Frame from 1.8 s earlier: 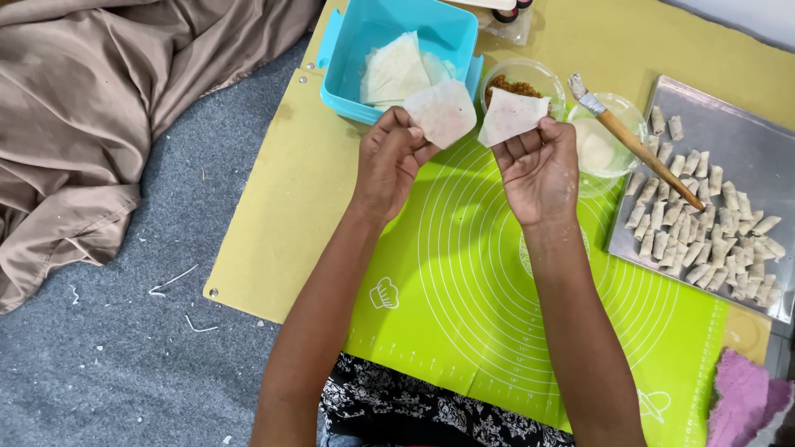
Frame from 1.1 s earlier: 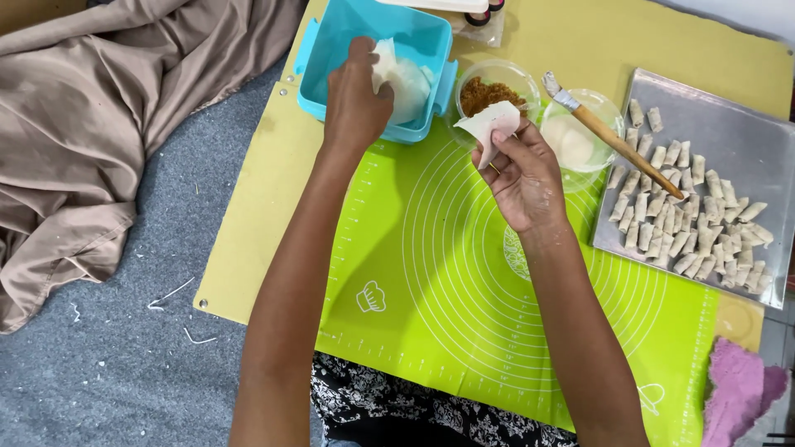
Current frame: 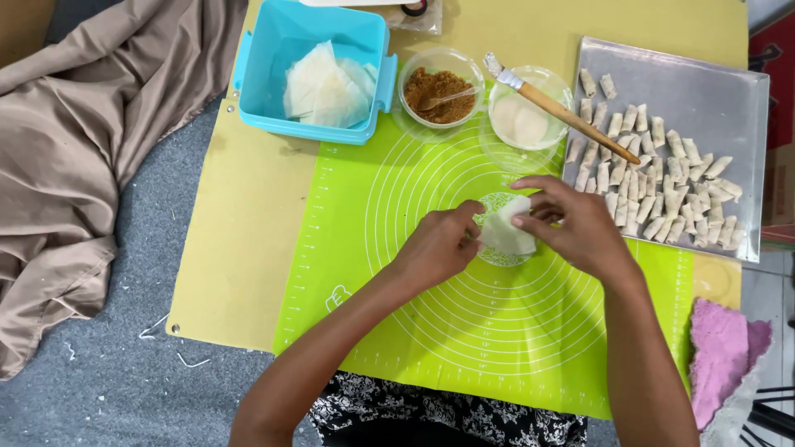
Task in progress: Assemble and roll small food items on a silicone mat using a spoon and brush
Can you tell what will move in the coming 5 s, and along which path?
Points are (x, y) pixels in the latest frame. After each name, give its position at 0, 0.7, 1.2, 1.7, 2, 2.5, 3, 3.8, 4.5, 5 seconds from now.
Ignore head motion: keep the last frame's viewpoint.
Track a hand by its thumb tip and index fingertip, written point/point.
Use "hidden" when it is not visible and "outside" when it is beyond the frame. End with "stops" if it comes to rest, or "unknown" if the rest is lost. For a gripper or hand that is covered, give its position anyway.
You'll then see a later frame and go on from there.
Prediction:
small clear plastic spoon: (450, 97) (450, 97) (450, 97) (450, 97) (451, 96) (453, 102) (453, 97) (459, 106) (539, 210) (522, 241)
left hand: (475, 245)/(483, 211) (472, 252)/(480, 247) (467, 256)/(469, 256) (449, 158)/(452, 165) (435, 120)/(442, 130) (431, 118)/(436, 130) (431, 120)/(434, 133) (432, 124)/(438, 129) (452, 183)/(452, 179) (483, 234)/(490, 224)
right hand: (520, 226)/(514, 181) (513, 252)/(510, 240) (509, 252)/(508, 238) (491, 128)/(493, 117) (466, 92)/(469, 84) (459, 103)/(466, 99) (456, 94)/(460, 93) (473, 105)/(479, 103) (564, 218)/(566, 213) (541, 248)/(547, 242)

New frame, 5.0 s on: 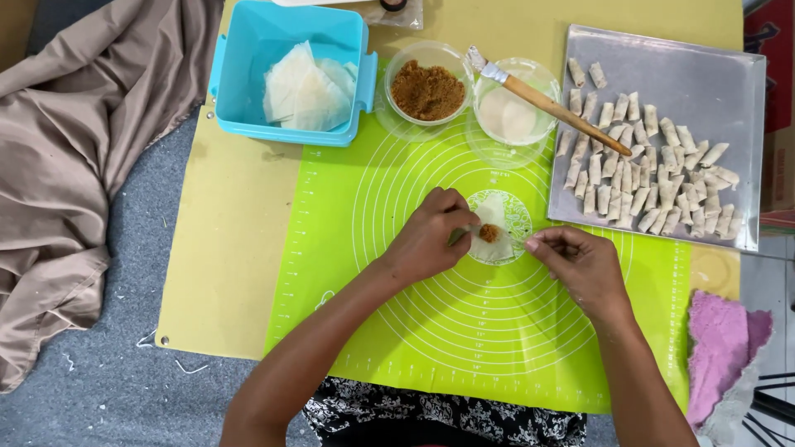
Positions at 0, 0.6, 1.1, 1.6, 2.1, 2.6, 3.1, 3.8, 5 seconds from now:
thin white pastry wrapper: (492, 232) (489, 231) (490, 231) (490, 230) (491, 230) (492, 228) (497, 222) (489, 212) (487, 223)
small clear plastic spoon: (511, 238) (508, 236) (507, 236) (510, 237) (512, 236) (535, 229) (539, 229) (525, 228) (541, 213)
left hand: (469, 235)/(475, 225) (473, 241)/(478, 228) (473, 242)/(474, 232) (474, 239)/(476, 231) (478, 245)/(476, 230) (484, 225)/(485, 222) (485, 225)/(496, 207) (461, 220)/(481, 186) (426, 232)/(434, 226)
right hand: (528, 246)/(534, 240) (525, 240)/(532, 233) (530, 240)/(530, 234) (533, 241)/(536, 236) (534, 242)/(540, 237) (562, 238)/(569, 233) (566, 239)/(575, 234) (542, 236)/(552, 233) (564, 233)/(567, 223)

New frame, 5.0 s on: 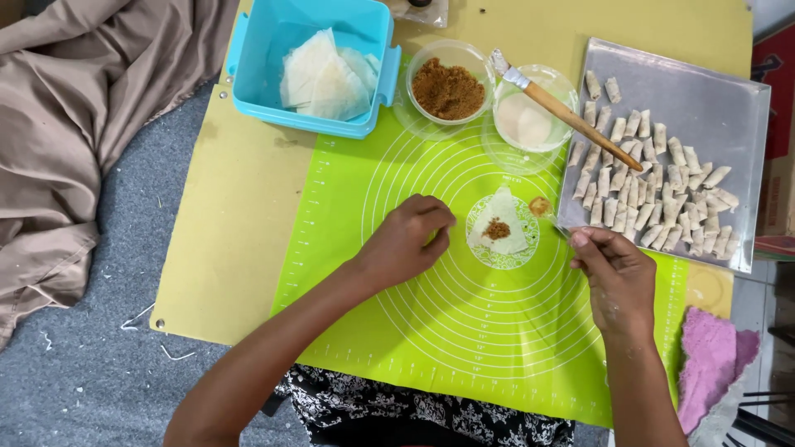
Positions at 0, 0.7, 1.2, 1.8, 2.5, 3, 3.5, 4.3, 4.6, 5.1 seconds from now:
small clear plastic spoon: (554, 221) (449, 107) stops
wooden-handled brush: (568, 115) (568, 115) (568, 115) (598, 118) (608, 164) (607, 158) (664, 182) (614, 209) (619, 211) (624, 209)
left hand: (444, 231)/(452, 225) (431, 119)/(439, 128) (433, 126)/(445, 137) (511, 136)/(509, 147) (510, 143)/(509, 150) (510, 142)/(509, 148) (509, 142)/(509, 148) (485, 211)/(484, 189) stops
right hand: (578, 242)/(582, 232) (459, 110)/(464, 108) (552, 146)/(541, 156) (658, 130)/(643, 132) (640, 168)/(635, 162) (651, 162)/(637, 161) (719, 194)/(710, 196) (662, 208)/(654, 210) (665, 213)/(657, 215) (672, 215)/(668, 215)

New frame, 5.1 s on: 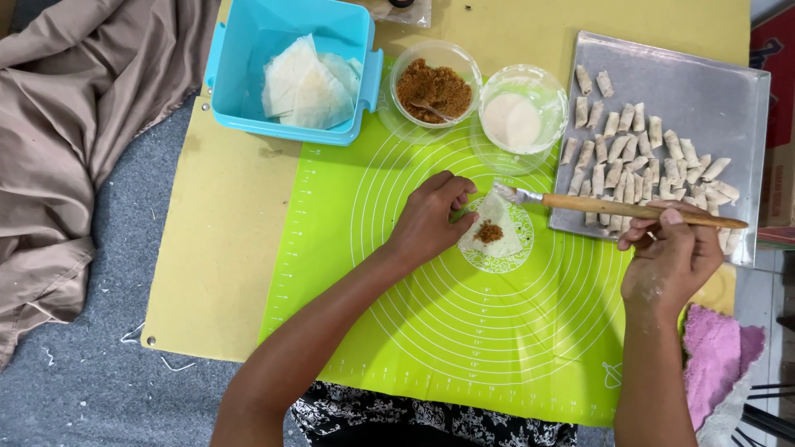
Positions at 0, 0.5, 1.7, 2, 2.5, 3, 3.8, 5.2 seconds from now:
wooden-handled brush: (617, 209) (624, 205) (639, 164) (577, 124) (567, 115) stops
left hand: (472, 217)/(471, 198) (470, 218)/(470, 197) (473, 187)/(472, 188) (490, 172)/(492, 156) (461, 192)/(479, 184) (460, 224)/(469, 222) (451, 219)/(462, 215) (465, 257)/(482, 247)
right hand: (666, 214)/(662, 214) (676, 208)/(672, 228) (699, 188)/(692, 188) (626, 149)/(617, 153) (598, 170)/(588, 161) (513, 253)/(511, 246) (486, 241)/(487, 239) (500, 251)/(516, 249)

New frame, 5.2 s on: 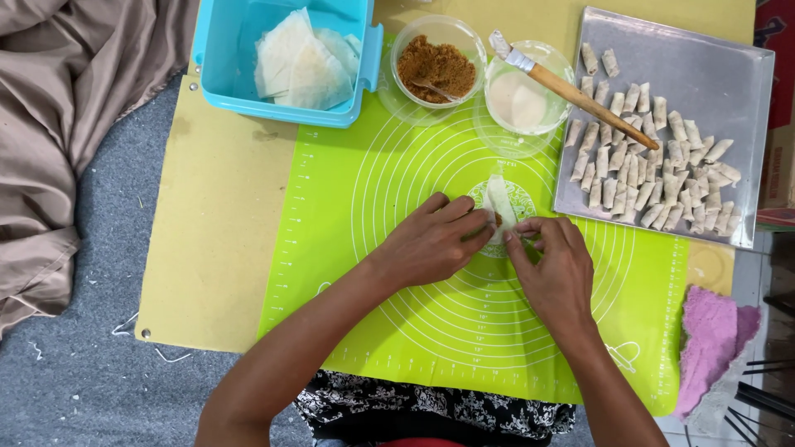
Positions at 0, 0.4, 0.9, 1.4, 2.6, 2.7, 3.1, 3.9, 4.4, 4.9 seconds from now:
left hand: (471, 243)/(488, 232) (474, 239)/(492, 228) (499, 278)/(494, 279) (493, 242)/(497, 261) (476, 249)/(480, 241) (477, 248)/(480, 241) (478, 250)/(478, 242) (475, 247)/(487, 239) (474, 246)/(481, 242) (476, 248)/(488, 238)
right hand: (506, 235)/(522, 233) (565, 231)/(562, 222) (420, 383)/(409, 338) (451, 323)/(444, 297) (506, 234)/(522, 221) (505, 234)/(523, 222) (502, 234)/(501, 223) (509, 235)/(506, 220) (509, 235)/(509, 222) (508, 232)/(500, 210)

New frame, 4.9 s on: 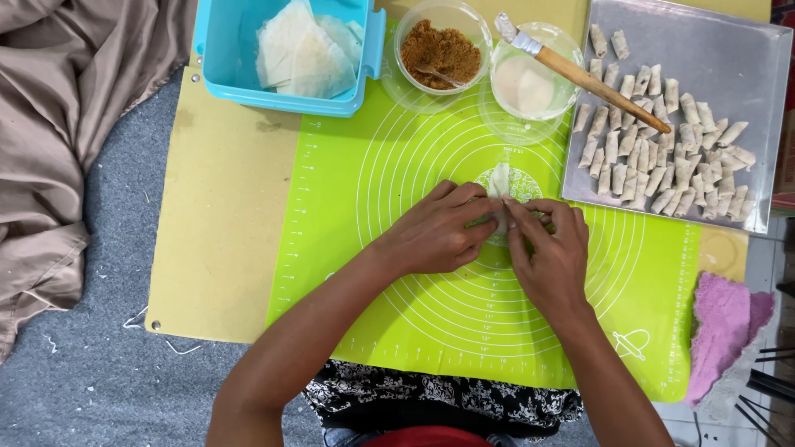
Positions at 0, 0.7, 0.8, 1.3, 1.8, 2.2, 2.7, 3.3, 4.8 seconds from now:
left hand: (482, 236)/(494, 226) (485, 238)/(498, 226) (486, 236)/(497, 226) (501, 228)/(496, 226) (499, 215)/(496, 223) stops
right hand: (515, 219)/(507, 197) (519, 228)/(512, 208) (521, 226)/(511, 207) (521, 232)/(518, 233) (527, 224)/(527, 218) (523, 222)/(519, 223) (520, 218)/(519, 217) stops

